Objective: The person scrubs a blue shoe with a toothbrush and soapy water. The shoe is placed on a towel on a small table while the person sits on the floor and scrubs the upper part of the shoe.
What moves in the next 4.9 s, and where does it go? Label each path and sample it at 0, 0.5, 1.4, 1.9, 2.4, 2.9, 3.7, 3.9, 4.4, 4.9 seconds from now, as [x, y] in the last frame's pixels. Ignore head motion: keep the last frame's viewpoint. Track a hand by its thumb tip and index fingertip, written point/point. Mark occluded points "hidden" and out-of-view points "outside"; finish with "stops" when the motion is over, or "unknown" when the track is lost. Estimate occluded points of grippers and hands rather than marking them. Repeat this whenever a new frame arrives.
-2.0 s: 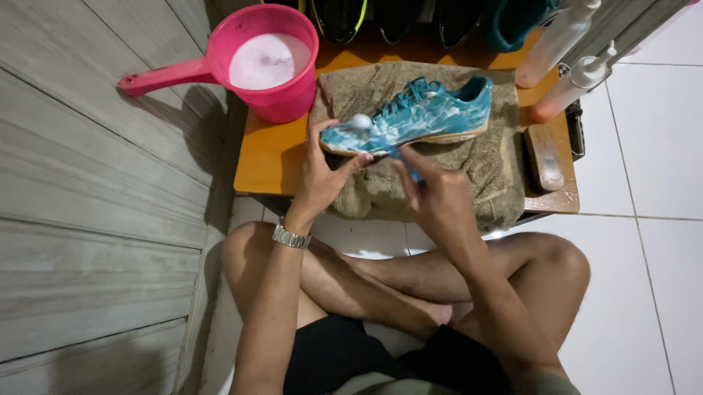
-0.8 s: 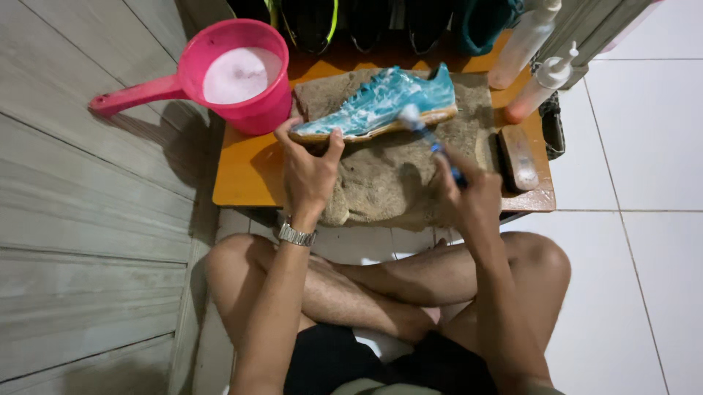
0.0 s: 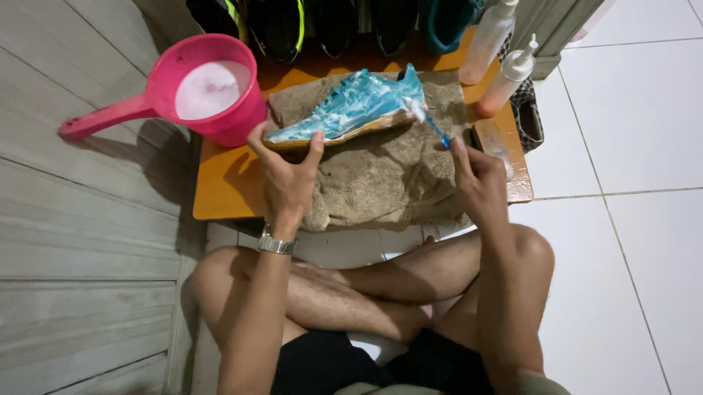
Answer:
blue toothbrush: [438, 132] [433, 127] [393, 134] [416, 128] [425, 128] [392, 117] [423, 130] [437, 120] [431, 112] [429, 131]
left hand: [328, 135]/[271, 123] [312, 132]/[277, 125] [300, 136]/[277, 128] [297, 142]/[272, 130] [295, 141]/[272, 130] [296, 141]/[271, 130] [294, 140]/[271, 130] [295, 141]/[271, 131] [292, 138]/[270, 129] [292, 130]/[272, 126]
right hand: [454, 142]/[437, 147] [436, 139]/[436, 128] [396, 151]/[395, 137] [417, 147]/[416, 135] [426, 142]/[422, 128] [394, 132]/[391, 120] [427, 142]/[420, 135] [441, 138]/[435, 130] [431, 125]/[426, 118] [433, 143]/[430, 138]

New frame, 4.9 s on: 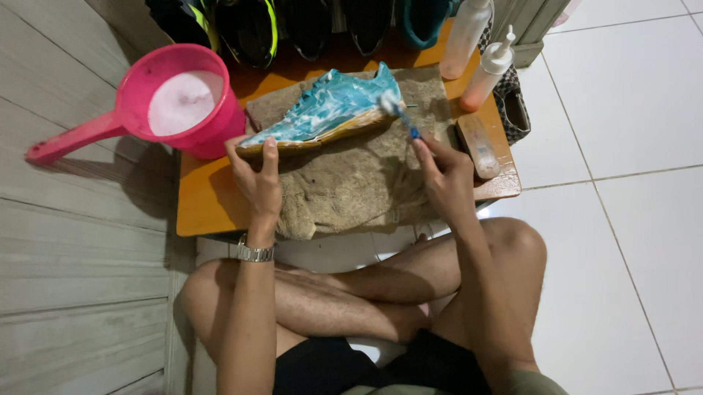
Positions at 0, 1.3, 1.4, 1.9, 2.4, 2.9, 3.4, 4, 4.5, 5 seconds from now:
blue toothbrush: [412, 128] [412, 128] [394, 135] [384, 140] [398, 134] [411, 128] [387, 134] [356, 148] [328, 164] [339, 160]
left hand: [270, 136]/[251, 133] [272, 135]/[254, 134] [272, 135]/[253, 133] [274, 134]/[259, 135] [273, 140]/[255, 138] [274, 139]/[255, 138] [275, 146]/[258, 141] [278, 154]/[261, 143] [282, 157]/[262, 142] [284, 159]/[260, 143]
right hand: [416, 141]/[414, 135] [411, 141]/[410, 133] [397, 153]/[392, 143] [387, 156]/[386, 144] [395, 152]/[395, 142] [414, 145]/[417, 137] [389, 151]/[382, 145] [351, 165]/[355, 152] [339, 183]/[333, 167] [344, 174]/[343, 163]

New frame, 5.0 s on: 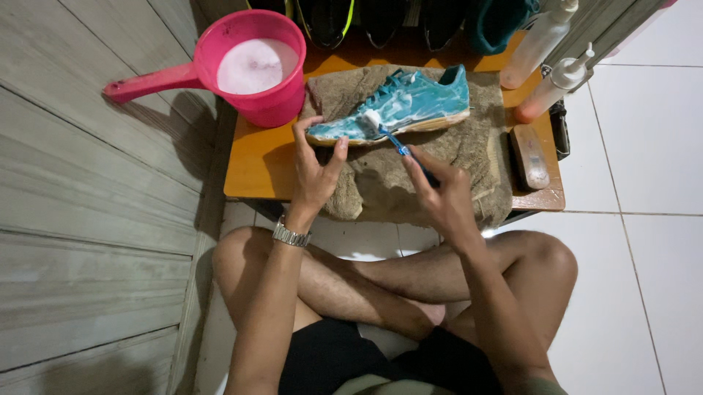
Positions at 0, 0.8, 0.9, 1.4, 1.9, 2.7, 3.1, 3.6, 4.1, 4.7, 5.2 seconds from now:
turquoise sneaker with tan sole: [395, 108] [397, 123] [397, 125] [401, 130] [399, 130] [399, 124] [402, 110] [400, 101] [400, 100] [398, 97] [398, 93]
blue toothbrush: [400, 147] [375, 161] [378, 154] [368, 156] [355, 160] [391, 165] [413, 152] [433, 138] [455, 123] [448, 126] [447, 129]
left hand: [348, 137]/[323, 119] [354, 165]/[327, 128] [357, 168]/[327, 127] [359, 174]/[326, 123] [364, 177]/[325, 125] [365, 167]/[331, 125] [362, 141]/[331, 122] [365, 121]/[327, 108] [361, 120]/[325, 107] [358, 117]/[321, 104] [353, 114]/[322, 105]
right hand: [404, 160]/[402, 151] [376, 174]/[375, 165] [380, 168]/[383, 162] [367, 169]/[369, 168] [354, 173]/[356, 172] [389, 185]/[393, 180] [412, 165]/[412, 155] [433, 152]/[431, 142] [455, 134]/[450, 124] [446, 142]/[450, 128] [448, 144]/[448, 132]

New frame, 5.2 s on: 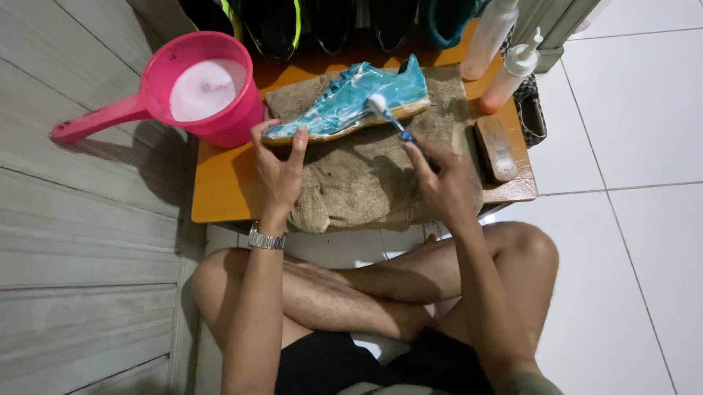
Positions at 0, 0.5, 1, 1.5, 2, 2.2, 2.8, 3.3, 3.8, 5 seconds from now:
blue toothbrush: [404, 134] [381, 142] [385, 146] [433, 129] [445, 127] [437, 130] [430, 124] [443, 122] [431, 125] [441, 123]
left hand: [306, 130]/[278, 122] [306, 129]/[279, 122] [311, 118]/[284, 115] [306, 124]/[276, 118] [306, 125]/[274, 119] [309, 128]/[275, 118] [302, 131]/[265, 115] [303, 131]/[271, 120] [311, 132]/[267, 116] [290, 130]/[261, 120]
right hand: [407, 149]/[407, 136] [382, 162]/[380, 150] [384, 162]/[384, 153] [432, 144]/[433, 132] [445, 139]/[443, 131] [433, 141]/[433, 133] [439, 141]/[437, 122] [447, 135]/[448, 132] [437, 137]/[434, 123] [442, 137]/[446, 125]

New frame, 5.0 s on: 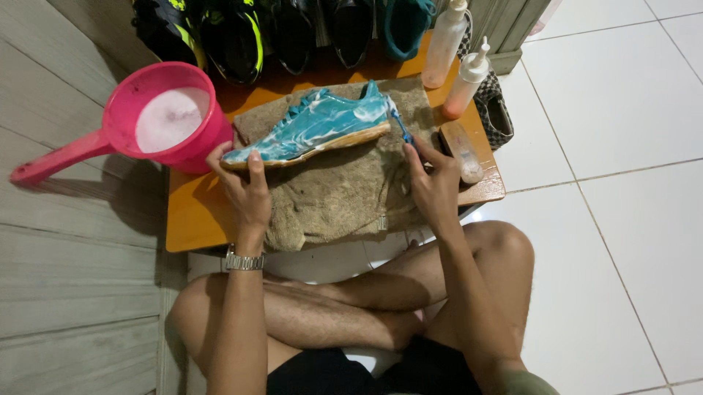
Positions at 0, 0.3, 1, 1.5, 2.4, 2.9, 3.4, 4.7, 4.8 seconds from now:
blue toothbrush: [404, 132] [399, 126] [386, 138] [397, 140] [399, 139] [382, 147] [380, 153] [401, 122] [401, 122]
left hand: [256, 151]/[228, 144] [257, 153]/[230, 145] [263, 151]/[238, 144] [255, 146]/[237, 140] [253, 141]/[237, 140] [257, 145]/[235, 141] [257, 144]/[240, 140] [263, 157]/[242, 147] [264, 157]/[243, 148]
right hand: [406, 145]/[410, 133] [402, 138]/[406, 125] [384, 151]/[384, 139] [393, 153]/[396, 139] [402, 154]/[408, 140] [384, 164]/[384, 149] [377, 169]/[378, 155] [403, 127]/[406, 116] [400, 132]/[402, 119]

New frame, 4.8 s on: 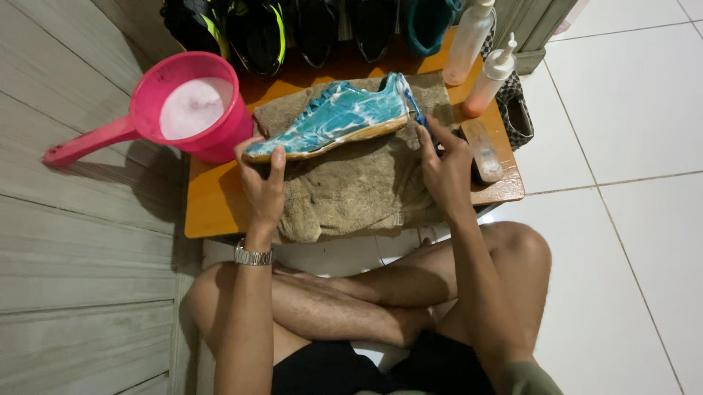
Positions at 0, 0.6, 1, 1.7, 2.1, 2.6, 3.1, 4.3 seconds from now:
blue toothbrush: [421, 117] [412, 117] [406, 126] [364, 130] [364, 138] [332, 151] [338, 153] [373, 147]
left hand: [283, 147]/[262, 138] [282, 147]/[263, 138] [283, 147]/[262, 138] [281, 145]/[263, 137] [279, 147]/[264, 137] [268, 150]/[264, 138] stops
right hand: [419, 127]/[422, 115] [413, 129]/[416, 117] [408, 139]/[410, 127] [368, 143]/[365, 131] [367, 151]/[364, 137] [339, 166]/[338, 154] [344, 170]/[343, 153] [372, 159]/[371, 145]

